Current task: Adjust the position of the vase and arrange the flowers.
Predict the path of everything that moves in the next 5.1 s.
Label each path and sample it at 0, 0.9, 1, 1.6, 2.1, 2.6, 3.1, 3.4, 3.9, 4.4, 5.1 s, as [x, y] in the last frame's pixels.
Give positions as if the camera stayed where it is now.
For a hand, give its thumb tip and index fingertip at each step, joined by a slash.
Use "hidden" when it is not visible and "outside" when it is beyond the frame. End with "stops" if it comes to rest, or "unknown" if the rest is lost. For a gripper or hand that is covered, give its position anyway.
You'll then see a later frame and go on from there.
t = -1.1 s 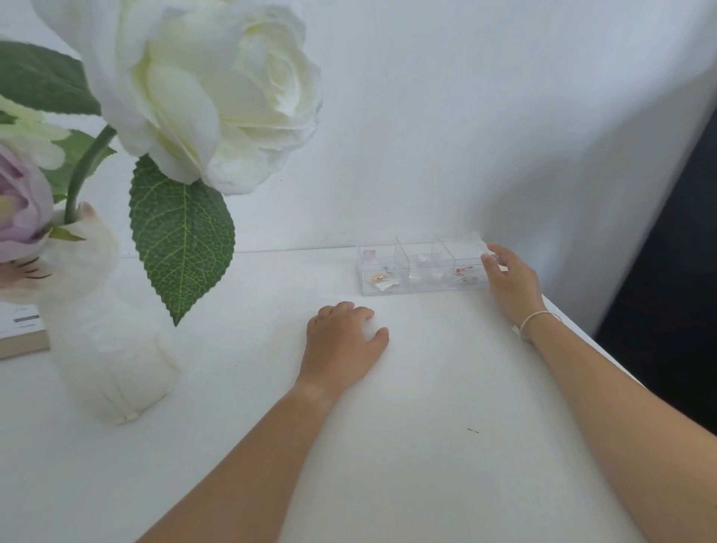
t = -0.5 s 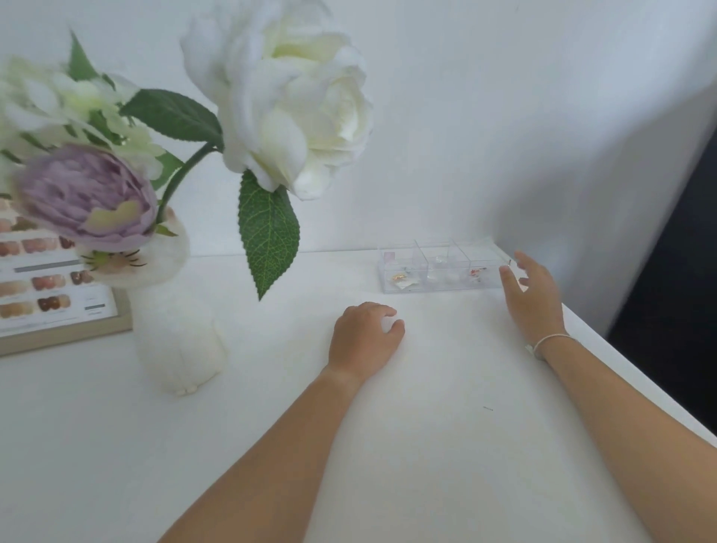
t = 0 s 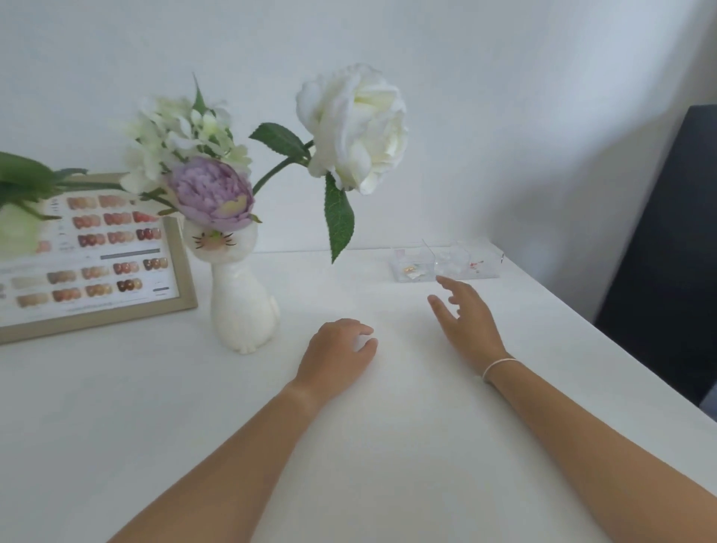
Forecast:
white cat-shaped vase with flowers: [237, 291] [237, 291] [237, 291] [259, 280] [306, 249] [307, 238] [305, 238] [305, 239] [300, 236] stops
large white rose: [354, 128] [354, 128] [354, 128] [381, 129] [416, 120] [407, 128] [403, 123] [406, 125] [398, 127] [398, 127] [359, 144]
greenish-white rose: [16, 222] [16, 222] [16, 222] [18, 190] [137, 174] [155, 165] [151, 170] [151, 171] [149, 169] [149, 164] [156, 161]
left hand: [372, 338]/[372, 328] [216, 321]/[207, 296] [222, 316]/[208, 286] [250, 302]/[244, 272] [301, 267]/[299, 245] [302, 256]/[303, 237] [302, 256]/[295, 237] [302, 257]/[292, 239] [279, 265]/[262, 245] [156, 171]/[117, 161] [165, 164]/[141, 154]
right hand: [431, 298]/[436, 279] [261, 320]/[285, 285] [253, 317]/[282, 281] [268, 308]/[278, 279] [314, 275]/[319, 252] [314, 260]/[322, 240] [314, 261]/[319, 241] [314, 260]/[323, 240] [324, 260]/[338, 240] [381, 163]/[429, 148] [352, 151]/[367, 129]

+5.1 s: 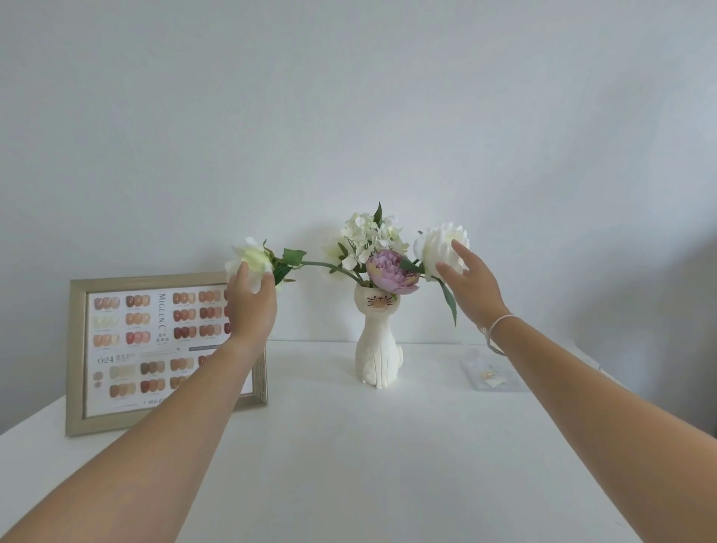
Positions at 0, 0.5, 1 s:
greenish-white rose: [251, 262] [319, 250] [334, 254]
left hand: [264, 269]/[242, 258] [310, 250]/[300, 234] [337, 268]/[327, 247]

